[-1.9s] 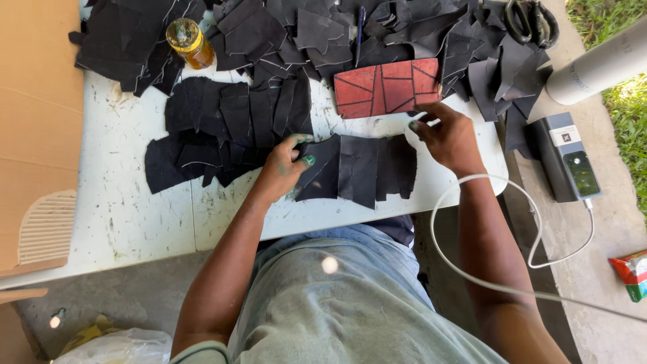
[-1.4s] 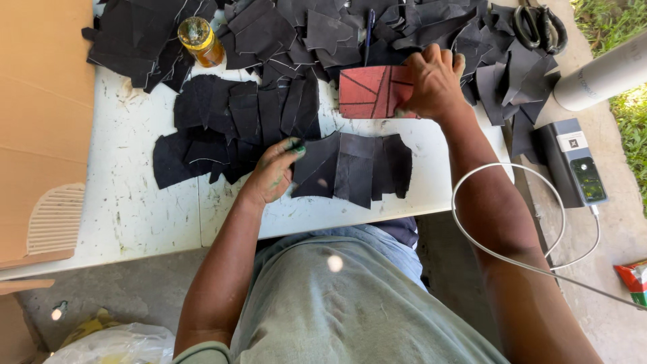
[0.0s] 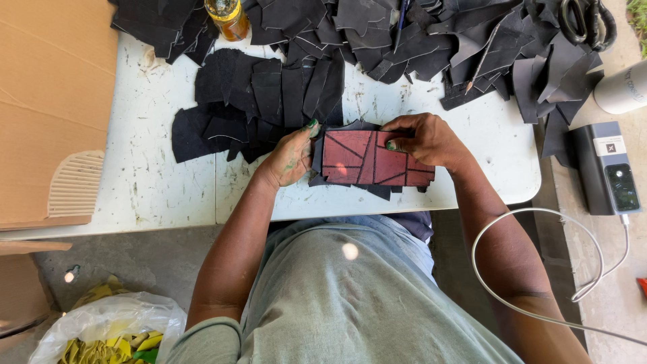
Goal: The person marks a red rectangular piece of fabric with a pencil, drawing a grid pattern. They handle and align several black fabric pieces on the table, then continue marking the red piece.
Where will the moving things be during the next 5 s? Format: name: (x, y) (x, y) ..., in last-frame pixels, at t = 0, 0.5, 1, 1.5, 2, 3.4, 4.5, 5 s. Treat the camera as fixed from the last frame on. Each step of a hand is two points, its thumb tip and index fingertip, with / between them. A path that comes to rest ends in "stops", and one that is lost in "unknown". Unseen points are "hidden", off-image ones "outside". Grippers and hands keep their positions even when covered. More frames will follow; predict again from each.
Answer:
black patchwork fabric panel: (364, 164) (370, 163) (369, 158) (369, 158) (368, 158) (380, 149) (374, 151) (370, 147)
left hand: (308, 123)/(328, 127) (332, 154)/(336, 132) (332, 151)/(335, 133) (332, 151)/(335, 132) (330, 153)/(334, 132) (338, 144)/(338, 117) (332, 146)/(337, 125) (330, 143)/(334, 122)
right hand: (390, 145)/(383, 131) (404, 141)/(402, 120) (430, 156)/(425, 136) (429, 153)/(424, 139) (425, 154)/(423, 138) (437, 142)/(435, 125) (430, 141)/(427, 125) (431, 141)/(428, 124)

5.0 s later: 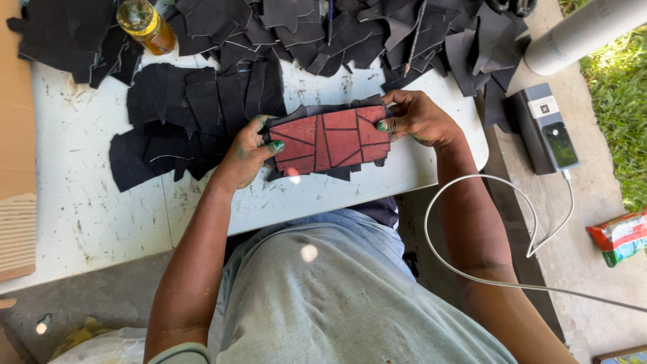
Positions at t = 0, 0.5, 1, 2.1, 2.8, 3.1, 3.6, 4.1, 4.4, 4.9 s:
red rectangular piece with black grid lines: (330, 140) (329, 138) (331, 138) (337, 137) (335, 138) (376, 107) (460, 102) (319, 145) (314, 148) (309, 140)
black patchwork fabric panel: (327, 141) (326, 140) (327, 139) (335, 138) (328, 138) (258, 132) (301, 140) (308, 149) (312, 133) (311, 133)
left hand: (281, 145)/(283, 122) (284, 143)/(281, 121) (285, 142)/(283, 122) (287, 145)/(282, 116) (289, 143)/(279, 126) (244, 119)/(249, 93) (272, 101)/(270, 90) (250, 137)/(259, 134) (261, 148)/(261, 129) (258, 139)/(262, 129)
right hand: (382, 126)/(376, 109) (382, 124)/(374, 105) (381, 120)/(374, 106) (390, 123)/(383, 103) (383, 122)/(382, 104) (433, 113)/(436, 110) (526, 110)/(526, 113) (359, 119)/(362, 117) (363, 142)/(374, 95) (369, 125)/(367, 122)

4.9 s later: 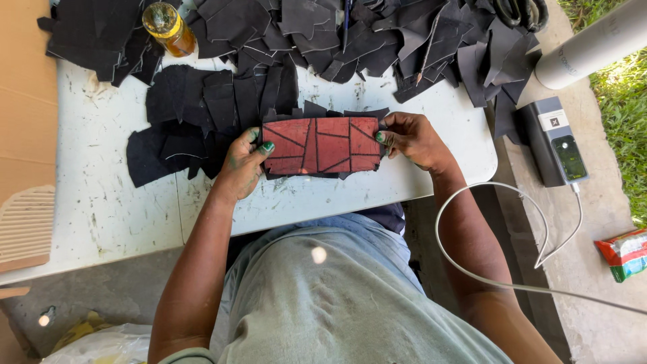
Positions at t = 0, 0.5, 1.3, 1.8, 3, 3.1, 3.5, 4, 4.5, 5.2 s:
red rectangular piece with black grid lines: (320, 146) (325, 140) (334, 144) (333, 141) (335, 141) (336, 142) (336, 142) (336, 144) (334, 145) (333, 149)
black patchwork fabric panel: (322, 140) (327, 135) (335, 132) (335, 136) (338, 135) (338, 136) (339, 131) (339, 132) (337, 137) (336, 138)
left hand: (271, 143)/(274, 133) (272, 145)/(275, 133) (281, 145)/(284, 127) (277, 140)/(275, 109) (279, 140)/(275, 108) (280, 139)/(276, 109) (281, 142)/(276, 109) (280, 145)/(277, 116) (280, 147)/(278, 118) (281, 150)/(279, 124)
right hand: (380, 134)/(378, 131) (384, 137)/(382, 120) (387, 138)/(386, 129) (392, 140)/(389, 132) (397, 137)/(391, 124) (397, 138)/(391, 125) (399, 138)/(395, 126) (397, 140)/(395, 131) (393, 141)/(392, 133) (393, 145)/(388, 133)

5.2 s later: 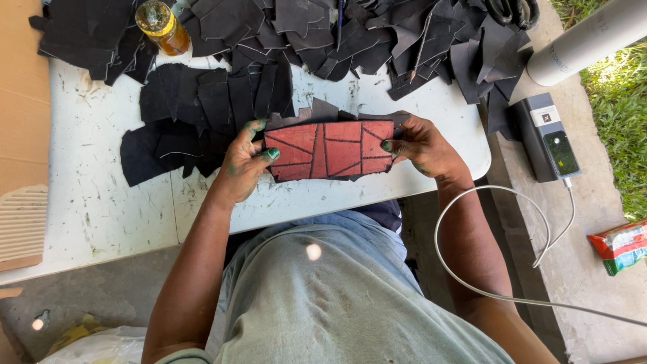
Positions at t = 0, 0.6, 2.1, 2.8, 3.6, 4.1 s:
red rectangular piece with black grid lines: (329, 151) (337, 153) (327, 153) (324, 158) (328, 176) (327, 169)
black patchwork fabric panel: (332, 140) (337, 146) (330, 145) (325, 156) (311, 182) (302, 179)
left hand: (276, 152)/(274, 125) (285, 159)/(278, 129) (281, 156)/(273, 129) (297, 181)/(273, 131) (281, 179)/(252, 151) (277, 165)/(250, 159)
right hand: (389, 146)/(384, 135) (391, 144)/(386, 129) (386, 148)/(381, 135) (362, 163)/(369, 143) (369, 158)/(377, 149) (374, 171)/(382, 140)

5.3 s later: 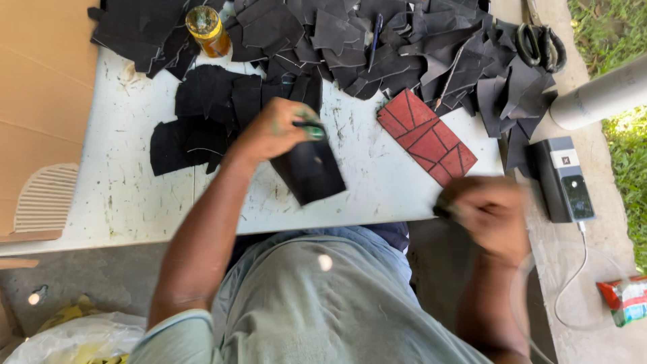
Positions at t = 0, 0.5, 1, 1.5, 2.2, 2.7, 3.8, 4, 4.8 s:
black patchwork fabric panel: (306, 164) (327, 196) (333, 198) (330, 202) (344, 197) (339, 174) (335, 42) (349, 65) (339, 68)
small angular black fabric piece: (445, 207) (395, 207) (396, 203) (397, 205) (395, 203) (404, 190) (412, 127) stops
left hand: (320, 141)/(325, 130) (360, 173)/(365, 164) (363, 172)/(363, 167) (362, 176)/(360, 174) (362, 170)/(356, 171) (321, 202)/(317, 194) (365, 101)/(356, 88) (375, 110)/(360, 93) (367, 116)/(353, 99)
right hand: (450, 208)/(452, 212) (391, 175)/(389, 171) (388, 171)/(386, 166) (386, 172)/(383, 165) (386, 173)/(385, 168) (390, 143)/(391, 139) (411, 112)/(411, 95) (410, 105)/(411, 89) (405, 109)/(410, 94)

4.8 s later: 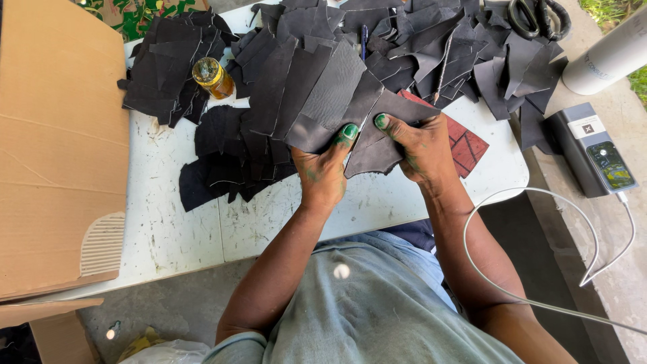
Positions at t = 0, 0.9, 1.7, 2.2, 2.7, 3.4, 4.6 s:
black patchwork fabric panel: (314, 96) (312, 105) (327, 110) (324, 109) (325, 109) stops
small angular black fabric piece: (390, 131) (387, 130) (397, 124) (396, 130) (396, 126) (395, 129) (408, 115)
left hand: (350, 133)/(334, 120) (349, 140)/(335, 127) (351, 148)/(342, 142) (353, 140)/(339, 123) (353, 140)/(341, 125) (352, 144)/(338, 128) (360, 153)/(354, 142)
right hand: (382, 121)/(384, 106) (374, 124)/(378, 111) (377, 142)/(386, 116) (379, 146)/(381, 126) (374, 143)/(380, 123) (374, 147)/(380, 126) (385, 145)/(385, 129)

